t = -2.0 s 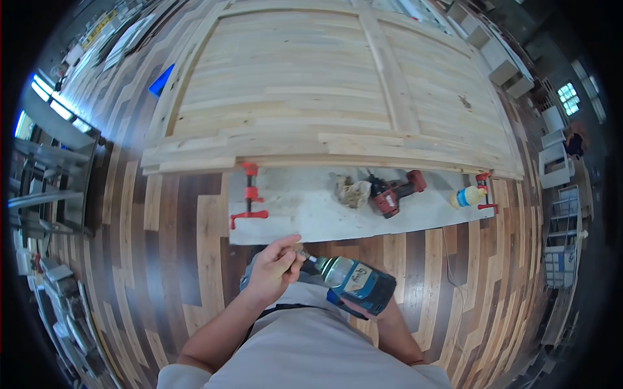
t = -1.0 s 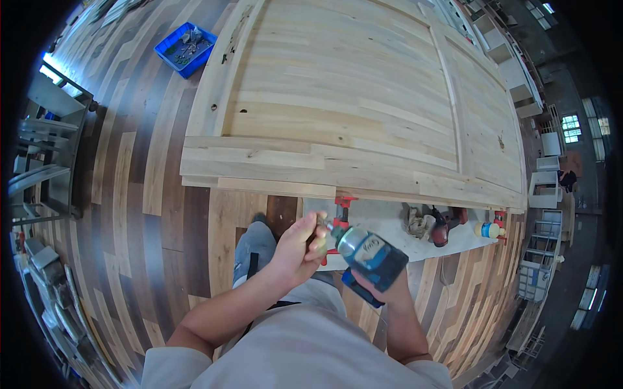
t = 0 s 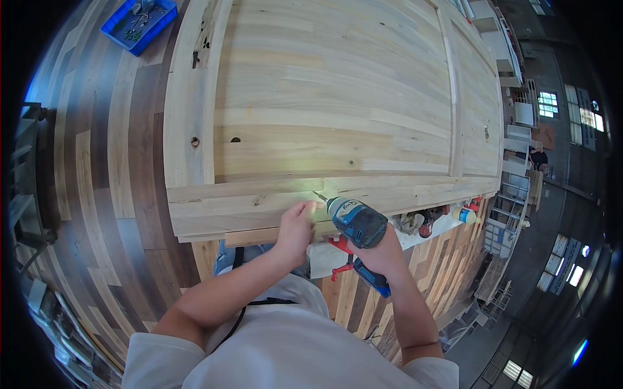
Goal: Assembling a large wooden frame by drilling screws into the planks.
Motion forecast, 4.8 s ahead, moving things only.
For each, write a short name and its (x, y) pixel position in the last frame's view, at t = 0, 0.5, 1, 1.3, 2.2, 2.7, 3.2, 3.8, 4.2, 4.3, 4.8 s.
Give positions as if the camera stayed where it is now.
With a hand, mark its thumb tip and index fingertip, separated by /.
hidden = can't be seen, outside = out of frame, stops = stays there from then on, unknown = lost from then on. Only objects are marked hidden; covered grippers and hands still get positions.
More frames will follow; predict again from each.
teal cordless impact driver: (358, 225) (363, 227) (354, 217) (354, 216) (358, 211) (329, 325) (267, 358) (228, 344) (234, 326) (231, 328) (238, 316)
small metal screw: hidden hidden hidden hidden hidden hidden (207, 312) (171, 295) (179, 274) (185, 280) (186, 272)
left hand: (312, 203)/(321, 206) (373, 225)/(374, 210) (365, 220)/(365, 203) (364, 219)/(365, 204) (351, 206)/(348, 194) (222, 283)/(220, 276) (197, 306)/(201, 303) (166, 291)/(169, 291) (176, 264)/(180, 265) stops
right hand: (347, 242)/(354, 225) (349, 245)/(355, 226) (348, 235)/(352, 216) (349, 236)/(352, 218) (351, 227)/(354, 212) (309, 333)/(322, 314) (254, 368)/(257, 347) (221, 361)/(220, 329) (218, 344)/(225, 308) (219, 343)/(225, 307) (226, 334)/(229, 296)

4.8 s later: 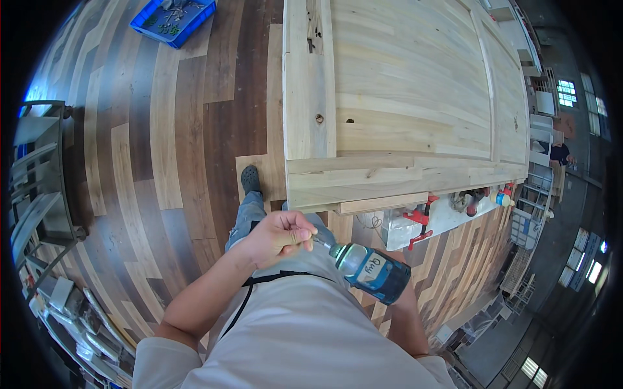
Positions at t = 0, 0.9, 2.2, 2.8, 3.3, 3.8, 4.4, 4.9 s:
teal cordless impact driver: (372, 271) (345, 235) (338, 224) (335, 221) (336, 223) (336, 228) (343, 300) (350, 314)
small metal screw: (315, 238) (313, 202) (306, 197) (305, 196) (304, 195) hidden hidden hidden
left hand: (308, 231)/(312, 232) (308, 202)/(322, 206) (344, 233)/(342, 209) (340, 233)/(340, 208) (340, 236)/(338, 210) (317, 219)/(319, 202) (276, 221)/(280, 217) (308, 246)/(317, 245)
right hand: (361, 290)/(359, 256) (335, 252)/(341, 231) (332, 250)/(340, 217) (329, 248)/(339, 212) (330, 250)/(338, 211) (337, 247)/(338, 215) (331, 314)/(342, 278) (338, 329)/(352, 292)

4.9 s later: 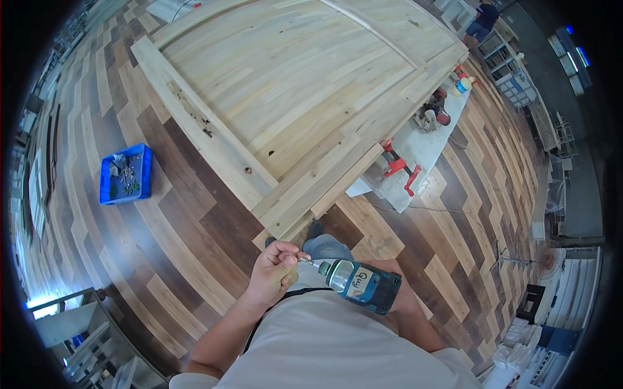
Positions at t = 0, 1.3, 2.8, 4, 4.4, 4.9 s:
teal cordless impact driver: (362, 284) (285, 243) (257, 210) (267, 217) (235, 238) (252, 259)
small metal screw: (303, 260) (261, 223) (253, 203) hidden hidden hidden
left hand: (290, 256)/(295, 251) (255, 218)/(265, 220) (257, 202)/(258, 193) (207, 214)/(214, 202) (201, 204)/(205, 197) (213, 226)/(218, 221)
right hand: (360, 303)/(351, 266) (279, 258)/(282, 228) (263, 236)/(270, 224) (253, 230)/(264, 208) (220, 249)/(234, 224) (237, 270)/(245, 240)

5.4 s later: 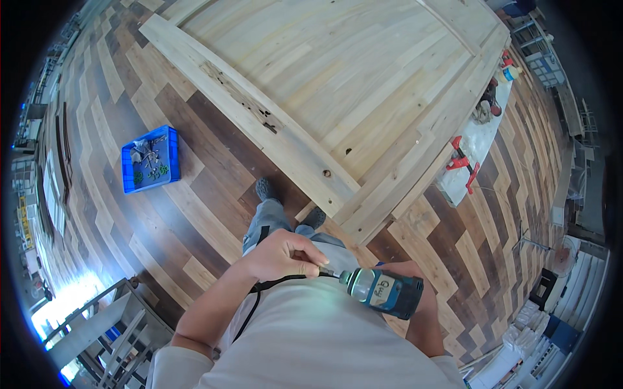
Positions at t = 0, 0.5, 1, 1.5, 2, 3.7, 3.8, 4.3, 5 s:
teal cordless impact driver: (385, 291) (331, 182) (308, 151) (295, 134) (288, 123) (322, 171) (331, 192) (357, 240) (372, 251)
small metal screw: (322, 269) (299, 154) (282, 124) (280, 125) (276, 119) hidden hidden hidden hidden
left hand: (315, 266)/(323, 260) (292, 147)/(303, 150) (277, 135)/(282, 143) (298, 120)/(304, 101) (289, 109)/(295, 92) (266, 138)/(280, 114) (250, 137)/(258, 121) (249, 123)/(272, 128) (248, 124)/(272, 126)
right hand: (380, 303)/(370, 273) (315, 203)/(319, 182) (295, 164)/(304, 149) (293, 158)/(301, 147) (282, 148)/(292, 136) (297, 184)/(316, 169) (300, 200)/(319, 190) (326, 243)/(343, 235) (345, 252)/(363, 246)

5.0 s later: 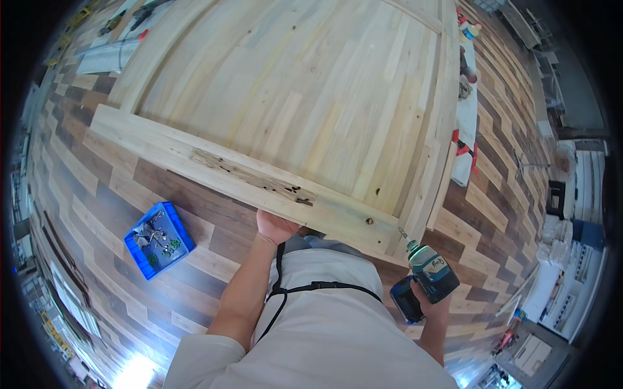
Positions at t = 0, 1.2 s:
teal cordless impact driver: (430, 275) (467, 271)
left hand: (268, 195)/(292, 188) (266, 226)/(284, 230)
right hand: (412, 284)/(422, 273) (450, 274)/(461, 262)

